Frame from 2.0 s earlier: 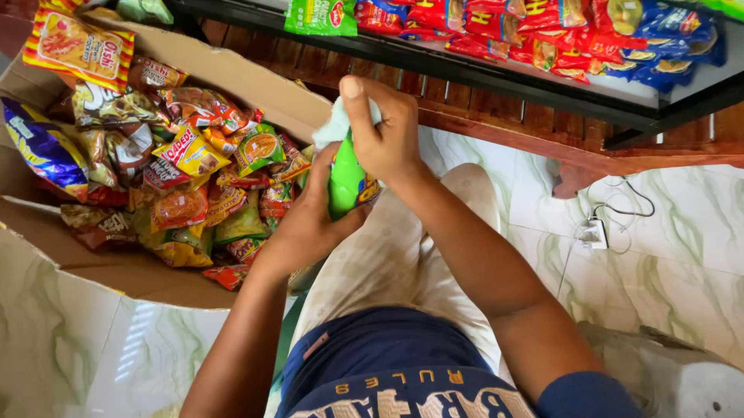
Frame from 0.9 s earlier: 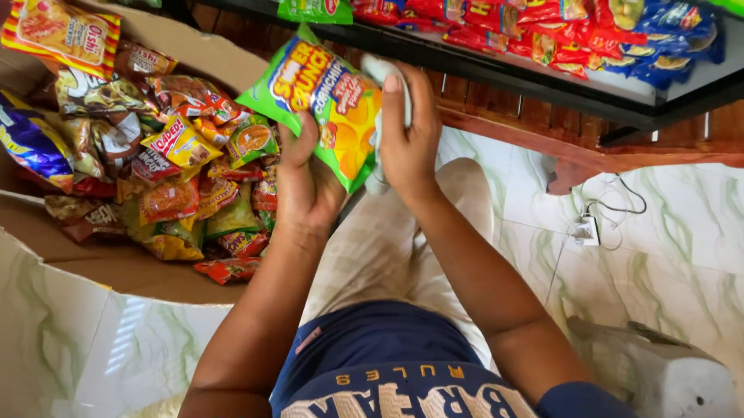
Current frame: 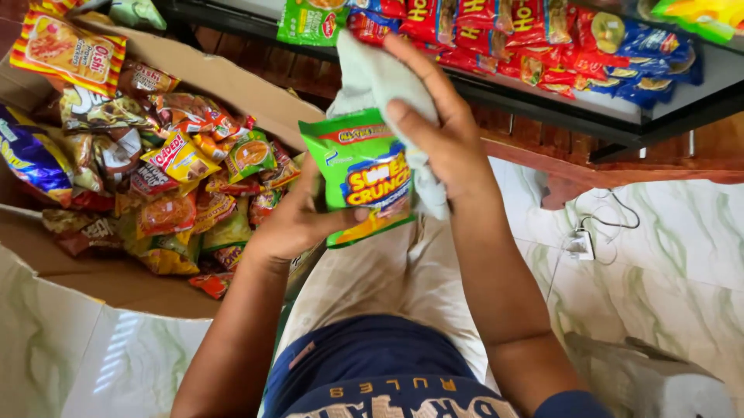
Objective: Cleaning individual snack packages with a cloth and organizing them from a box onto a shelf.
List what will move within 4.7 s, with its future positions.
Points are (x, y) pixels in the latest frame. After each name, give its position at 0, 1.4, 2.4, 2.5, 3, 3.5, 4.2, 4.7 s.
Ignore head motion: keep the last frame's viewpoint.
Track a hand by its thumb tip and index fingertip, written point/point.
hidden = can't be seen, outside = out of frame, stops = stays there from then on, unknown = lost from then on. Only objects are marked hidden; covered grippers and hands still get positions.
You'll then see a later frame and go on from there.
pale blue cleaning cloth: (389, 99) (402, 110) (428, 139) (439, 123) (354, 102) (343, 101) (600, 82) outside
green Super Crunch corn chips bag: (363, 176) (374, 168) (403, 209) (412, 196) (308, 111) (289, 81) outside outside
left hand: (366, 218)/(345, 130) (393, 212)/(351, 148) (414, 240)/(385, 174) (414, 232)/(383, 171) (341, 137)/(321, 96) (338, 122)/(298, 79) outside outside
right hand: (397, 103)/(393, 43) (412, 78)/(411, 86) (423, 105)/(430, 124) (453, 74)/(458, 106) (334, 153)/(350, 77) (349, 144)/(355, 94) (552, 89)/outside outside

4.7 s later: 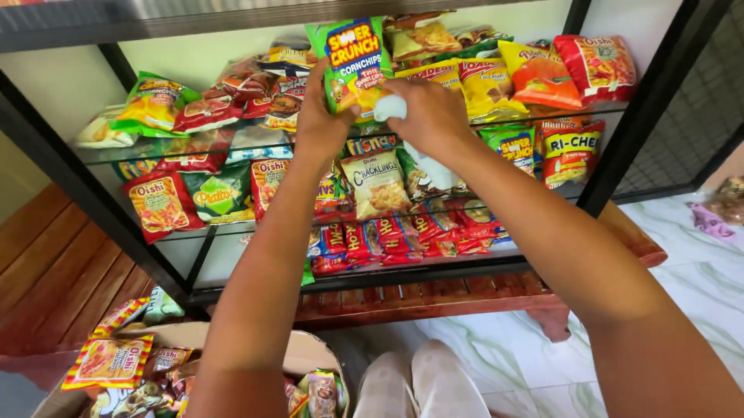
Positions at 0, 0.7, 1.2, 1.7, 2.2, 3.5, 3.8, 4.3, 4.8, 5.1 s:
pale blue cleaning cloth: (409, 137) (440, 121) (455, 175) (254, 342) (228, 396) (277, 322) (242, 340) (336, 305) (325, 354) (309, 377)
green Super Crunch corn chips bag: (352, 66) (381, 95) hidden hidden hidden hidden hidden hidden hidden hidden
orange Pancit Canton noodle pack: hidden hidden hidden hidden outside (254, 387) (267, 380) (281, 375) (271, 354) (255, 350)
left hand: (360, 110)/(329, 57) (371, 124)/(355, 78) (351, 161)/(336, 140) unknown
right hand: (393, 120)/(386, 83) (449, 133)/(429, 98) (443, 125)/(463, 124) (248, 312)/(256, 314) (225, 375)/(222, 370) (282, 329)/(281, 319) (252, 369)/(249, 348) (351, 268)/(327, 279) (312, 335)/(321, 316) (311, 364)/(321, 341)

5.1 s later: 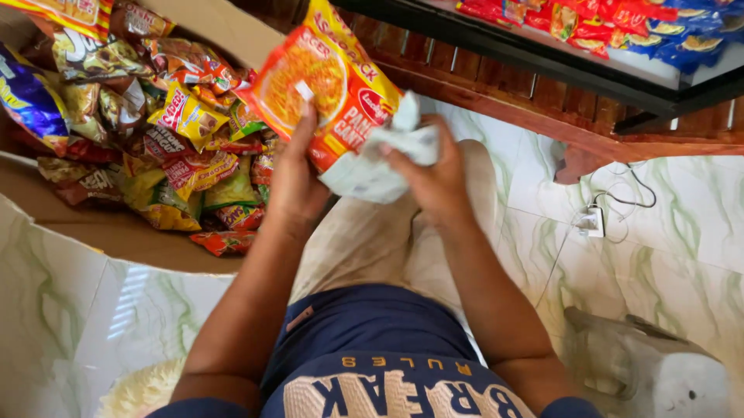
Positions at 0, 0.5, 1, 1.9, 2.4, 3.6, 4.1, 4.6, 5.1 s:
pale blue cleaning cloth: (384, 160) (356, 147) (426, 94) (540, 78) (421, 118) (462, 148) (534, 90) (440, 158) (526, 118)
orange Pancit Canton noodle pack: (322, 93) (361, 127) (374, 168) (455, 161) (377, 143) (400, 160) (416, 185) (406, 197) (423, 214)
left hand: (317, 119)/(320, 96) (372, 196)/(366, 134) (375, 205)/(362, 138) (430, 215)/(434, 144) (390, 206)/(387, 135) (414, 201)/(409, 155) (412, 216)/(413, 167) (410, 231)/(415, 179) (401, 244)/(414, 199)
right hand: (392, 146)/(413, 123) (331, 149)/(349, 99) (415, 120)/(447, 46) (527, 52)/(527, 68) (383, 168)/(404, 109) (448, 112)/(470, 69) (549, 88)/(561, 35) (411, 144)/(436, 114) (522, 82)/(540, 82)

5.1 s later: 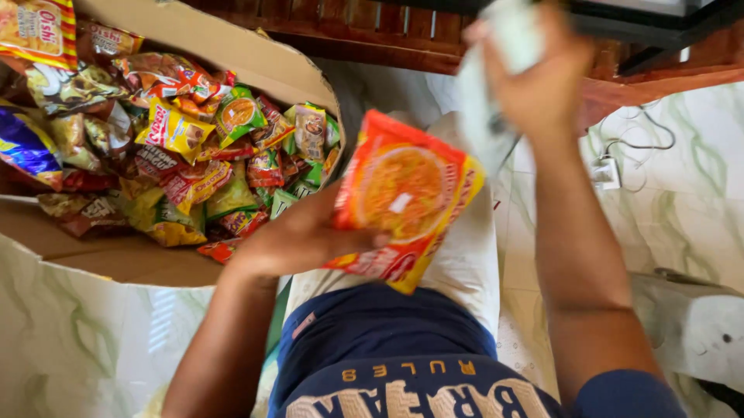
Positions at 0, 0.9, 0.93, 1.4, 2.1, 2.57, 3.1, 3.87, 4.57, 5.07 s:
pale blue cleaning cloth: (498, 81) (440, 89) (437, 92) (439, 76) (408, 135) (383, 151) (405, 59) outside outside (341, 20)
orange Pancit Canton noodle pack: (403, 200) (294, 94) (290, 94) (314, 100) (332, 133) (322, 118) outside outside outside hidden
left hand: (385, 234)/(393, 186) (306, 112)/(298, 93) (305, 112)/(298, 93) (326, 141)/(319, 117) (338, 149)/(320, 120) (316, 125)/(302, 108) (319, 12)/outside outside outside unknown
right hand: (486, 45)/(505, 41) (462, 63)/(460, 56) (460, 75)/(457, 66) (435, 90)/(450, 57) (404, 108)/(401, 98) (371, 143)/(374, 106) (386, 50)/(395, 4) outside outside (328, 1)/outside

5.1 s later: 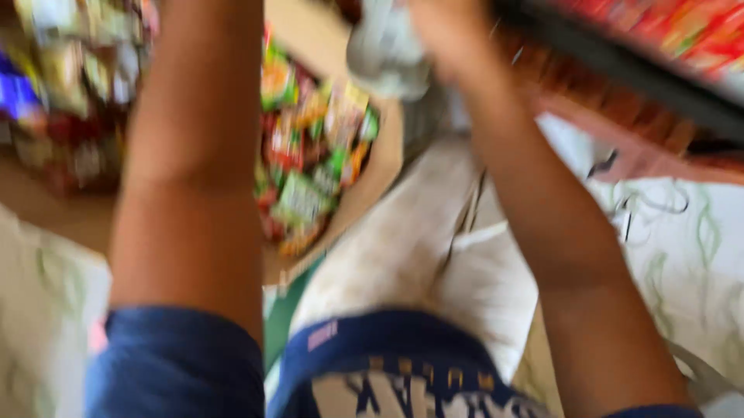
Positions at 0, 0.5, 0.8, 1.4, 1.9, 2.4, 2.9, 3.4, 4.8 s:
pale blue cleaning cloth: (389, 49) (297, 173) (280, 164) (289, 134) (276, 102) (420, 182) (470, 200) (521, 162) (487, 159)
red spicy Pancit Canton noodle pack: (191, 178) (191, 178) (179, 164) (174, 143) (182, 105) (363, 187) (454, 261) (482, 291) (517, 271)
right hand: (381, 27)/(381, 2) (282, 136)/(284, 117) (266, 144)/(266, 129) (278, 120)/(280, 103) (268, 126)/(265, 72) (412, 168)/(415, 132) (446, 198)/(459, 169) (510, 201)/(553, 112) (491, 160)/(488, 139)

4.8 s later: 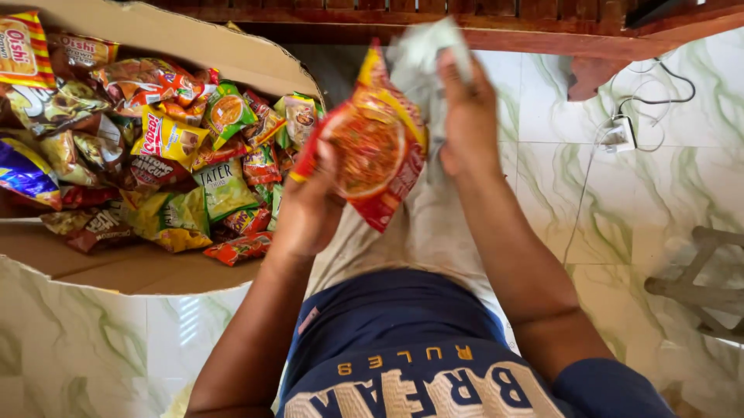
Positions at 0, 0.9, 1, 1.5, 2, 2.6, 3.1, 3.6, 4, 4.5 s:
pale blue cleaning cloth: (428, 75) (425, 85) (463, 50) (346, 98) (376, 112) (293, 129) (295, 180) (372, 157) (373, 149) (362, 119)
red spicy Pancit Canton noodle pack: (366, 145) (360, 139) (365, 126) (299, 103) (326, 63) (271, 168) (255, 145) (309, 109) (303, 90) (297, 92)
left hand: (324, 144)/(347, 117) (379, 174)/(374, 142) (377, 172)/(371, 133) (333, 164)/(324, 128) (262, 112)/(238, 85) (267, 146)/(303, 108) (233, 152)/(264, 121) (259, 128)/(223, 101) (281, 143)/(275, 114) (306, 168)/(261, 93)
right hand: (429, 74)/(424, 55) (402, 73)/(418, 39) (423, 54)/(442, 22) (340, 112)/(360, 61) (363, 124)/(381, 89) (286, 180)/(297, 103) (293, 198)/(303, 149) (354, 135)/(357, 111) (356, 113)/(352, 96) (343, 120)/(351, 63)

